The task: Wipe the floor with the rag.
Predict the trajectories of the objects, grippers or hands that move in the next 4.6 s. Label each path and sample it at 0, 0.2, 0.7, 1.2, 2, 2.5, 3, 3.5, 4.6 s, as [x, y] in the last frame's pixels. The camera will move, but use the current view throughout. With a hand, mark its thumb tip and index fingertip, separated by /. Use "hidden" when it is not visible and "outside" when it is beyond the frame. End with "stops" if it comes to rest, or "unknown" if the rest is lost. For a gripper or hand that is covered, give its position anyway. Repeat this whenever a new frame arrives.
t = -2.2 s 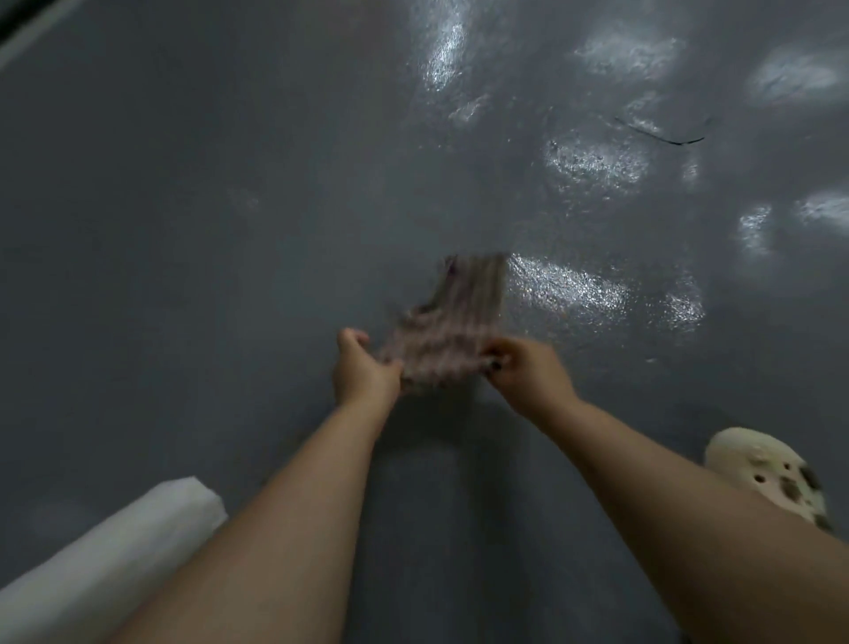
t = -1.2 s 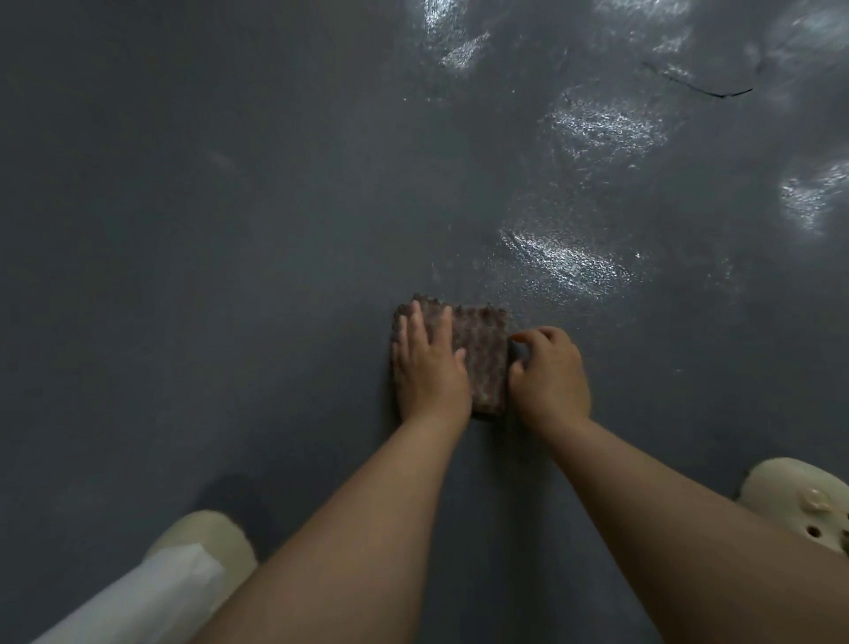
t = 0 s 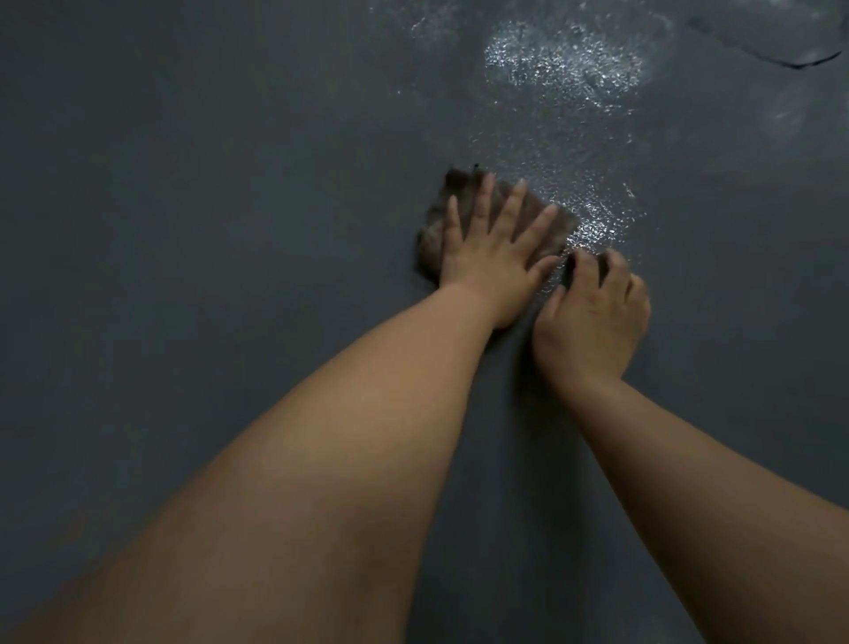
brown ribbed rag: [488, 239] [407, 186] [257, 327] [192, 511] [137, 594] [304, 605] outside outside [356, 530]
left hand: [555, 251]/[550, 194] [466, 186]/[444, 134] [310, 295]/[259, 262] [240, 476]/[175, 451] [205, 556]/[130, 539] [369, 620]/[346, 566] outside outside/[388, 635] [432, 520]/[391, 467]
right hand: [561, 286]/[585, 246] [531, 285]/[564, 240] [463, 341]/[476, 290] [384, 474]/[389, 401] [375, 496]/[379, 424] [375, 495]/[376, 425] [378, 501]/[376, 429] [414, 546]/[400, 481] [556, 579]/[549, 514]

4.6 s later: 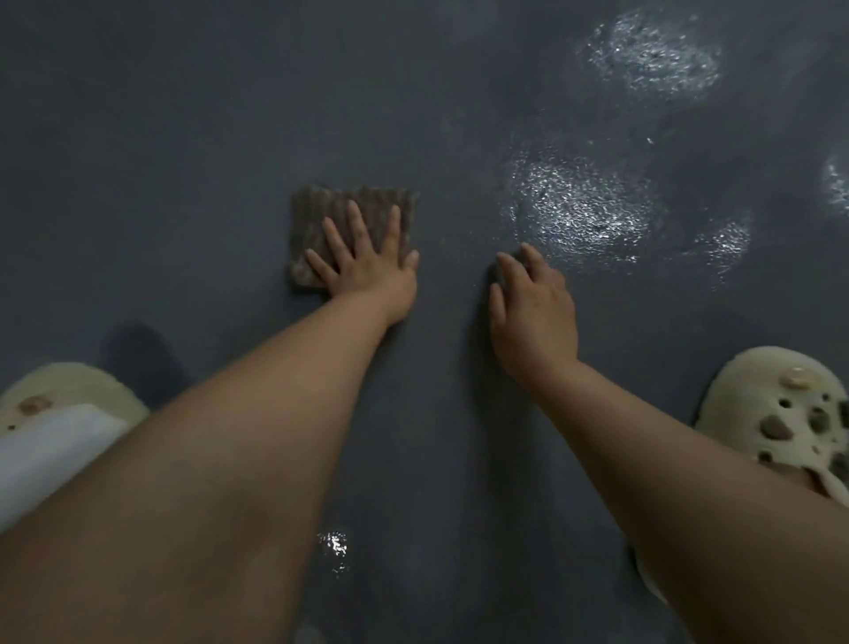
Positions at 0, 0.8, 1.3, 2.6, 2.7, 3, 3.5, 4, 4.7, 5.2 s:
brown ribbed rag: [352, 239] [547, 421] [524, 419] [618, 284] [677, 269] [744, 264] [597, 416] [662, 392] [778, 387] [773, 583]
left hand: [412, 246]/[389, 202] [510, 468]/[499, 355] [475, 430]/[464, 371] [523, 426]/[501, 312] [516, 429]/[502, 318] [512, 424]/[502, 317] [513, 422]/[503, 319] [514, 426]/[518, 318] [648, 456]/[709, 368] [677, 502]/[765, 437]
right hand: [495, 282]/[503, 249] [640, 428]/[629, 375] [604, 418]/[598, 353] [583, 298]/[595, 249] [638, 280]/[662, 233] [672, 258]/[728, 221] [554, 436]/[566, 392] [610, 389]/[635, 351] [733, 390]/[762, 348] [720, 570]/[757, 548]

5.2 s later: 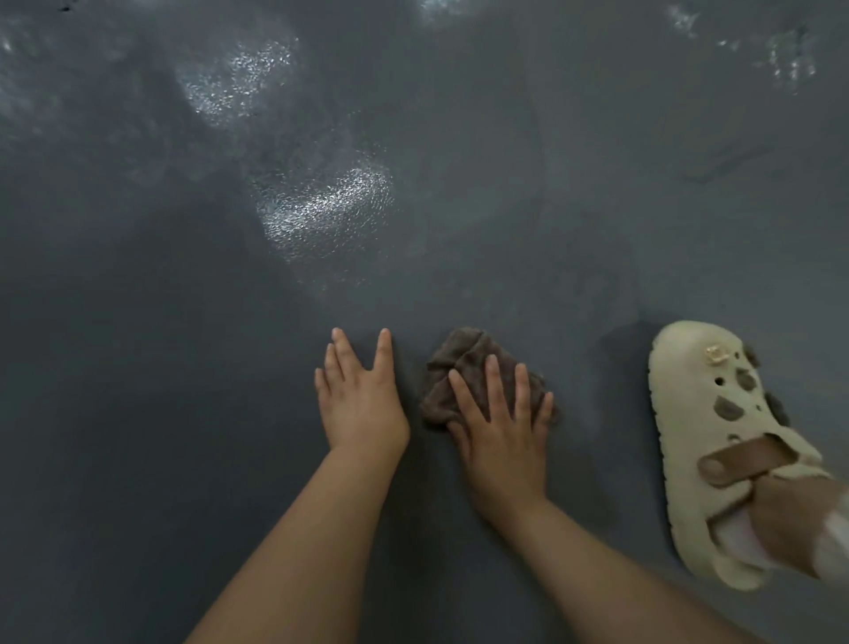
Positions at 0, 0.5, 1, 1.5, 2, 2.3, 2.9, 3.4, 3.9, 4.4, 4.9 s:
brown ribbed rag: [480, 382] [449, 204] [512, 336] [517, 203] [552, 343] [540, 301] [461, 336] [522, 314] [426, 402] [363, 406] [309, 355]
left hand: [392, 410]/[375, 318] [387, 400]/[378, 318] [388, 404]/[379, 322] [394, 425]/[378, 325] [392, 418]/[380, 325] [396, 425]/[380, 324] [400, 427]/[379, 321] [393, 479]/[359, 396] [329, 587]/[277, 511] [272, 616]/[215, 542] [276, 596]/[186, 543]
right hand: [450, 415]/[458, 373] [421, 225]/[420, 181] [473, 366]/[488, 327] [492, 218]/[501, 176] [513, 359]/[538, 337] [502, 319]/[523, 285] [429, 380]/[429, 339] [520, 337]/[517, 292] [391, 441]/[393, 387] [368, 427]/[351, 378] [265, 385]/[267, 334]

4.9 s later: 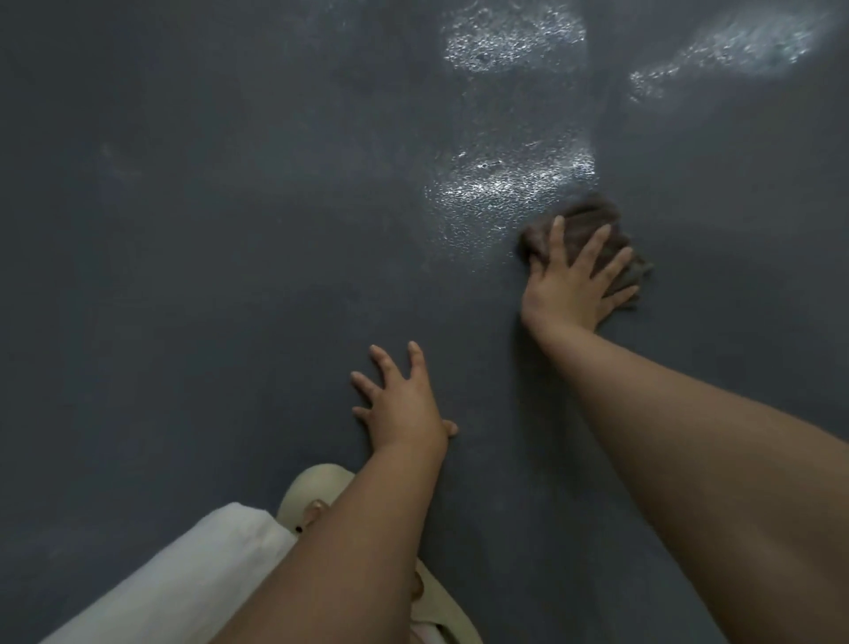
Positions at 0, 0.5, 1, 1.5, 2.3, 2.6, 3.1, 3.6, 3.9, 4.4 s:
brown ribbed rag: [584, 252] [455, 369] [473, 462] [456, 378] [345, 306] [283, 317] [279, 256] [413, 176] [258, 132] [375, 175]
left hand: [448, 418]/[407, 335] [377, 427]/[373, 353] [439, 505]/[430, 427] [509, 417]/[502, 360] [393, 309]/[380, 256] [321, 325]/[282, 289] [311, 250]/[280, 211] [439, 188]/[439, 142] [274, 129]/[240, 102] [406, 196]/[392, 147]
right hand: [532, 256]/[557, 217] [449, 426]/[447, 371] [502, 464]/[498, 433] [525, 398]/[522, 399] [431, 295]/[448, 270] [390, 302]/[400, 272] [386, 269]/[396, 254] [463, 196]/[488, 181] [427, 200]/[443, 170] [438, 236]/[458, 217]

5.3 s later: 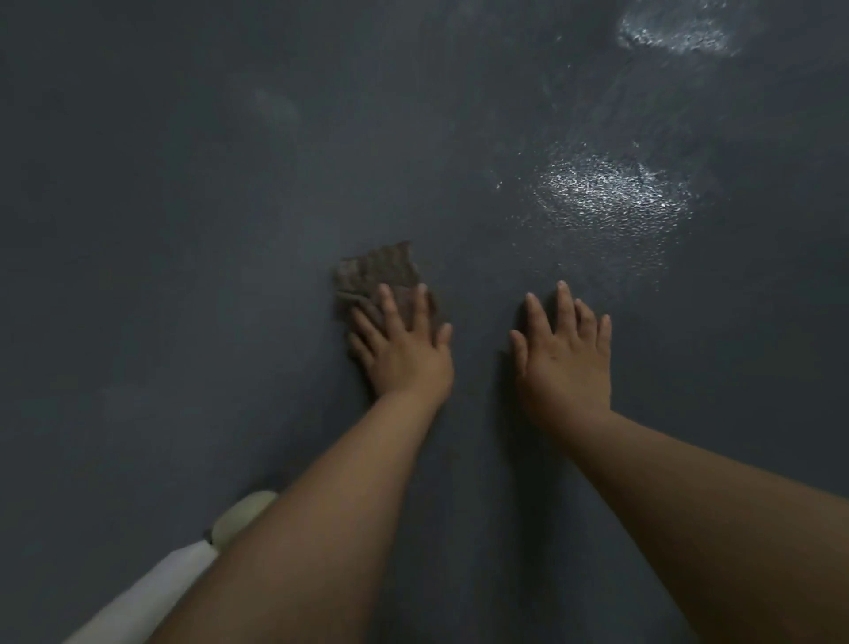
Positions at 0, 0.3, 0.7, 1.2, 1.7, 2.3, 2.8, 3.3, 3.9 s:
brown ribbed rag: [385, 295] [382, 309] [367, 343] [373, 390] [375, 354] [408, 260] [221, 416] [378, 417] [370, 504]
left hand: [443, 323]/[414, 281] [407, 338]/[376, 293] [374, 424]/[354, 387] [347, 468]/[343, 467] [425, 353]/[391, 306] [444, 260]/[418, 216] [251, 402]/[210, 390] [409, 426]/[382, 371] [430, 530]/[393, 484]
right hand: [515, 328]/[532, 287] [472, 353]/[485, 310] [399, 392]/[391, 342] [385, 426]/[389, 420] [462, 318]/[467, 278] [483, 311]/[492, 268] [418, 424]/[420, 370] [451, 441]/[466, 389] [470, 427]/[474, 391]

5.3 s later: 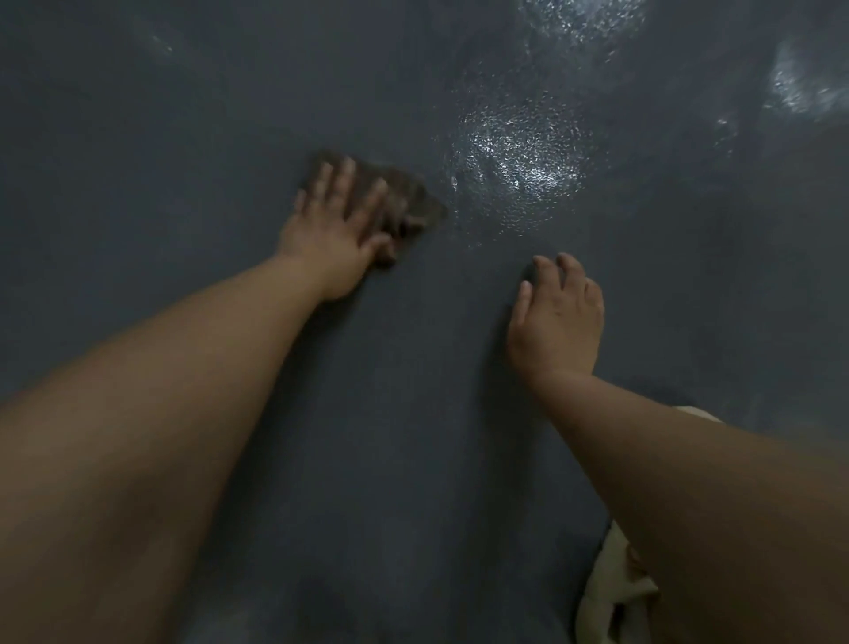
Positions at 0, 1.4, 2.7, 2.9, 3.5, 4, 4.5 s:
brown ribbed rag: [374, 210] [535, 445] [641, 235] [627, 260] [591, 423] [788, 393] [709, 513]
left hand: [388, 231]/[381, 179] [461, 495]/[473, 407] [477, 441]/[437, 350] [479, 443]/[438, 351] [501, 427]/[508, 354] [606, 444]/[635, 361] [641, 523]/[677, 442]
right hand: [528, 284]/[540, 258] [539, 512]/[549, 450] [598, 251]/[614, 204] [576, 279]/[595, 231] [563, 453]/[558, 408] [741, 395]/[766, 357] [676, 528]/[685, 478]

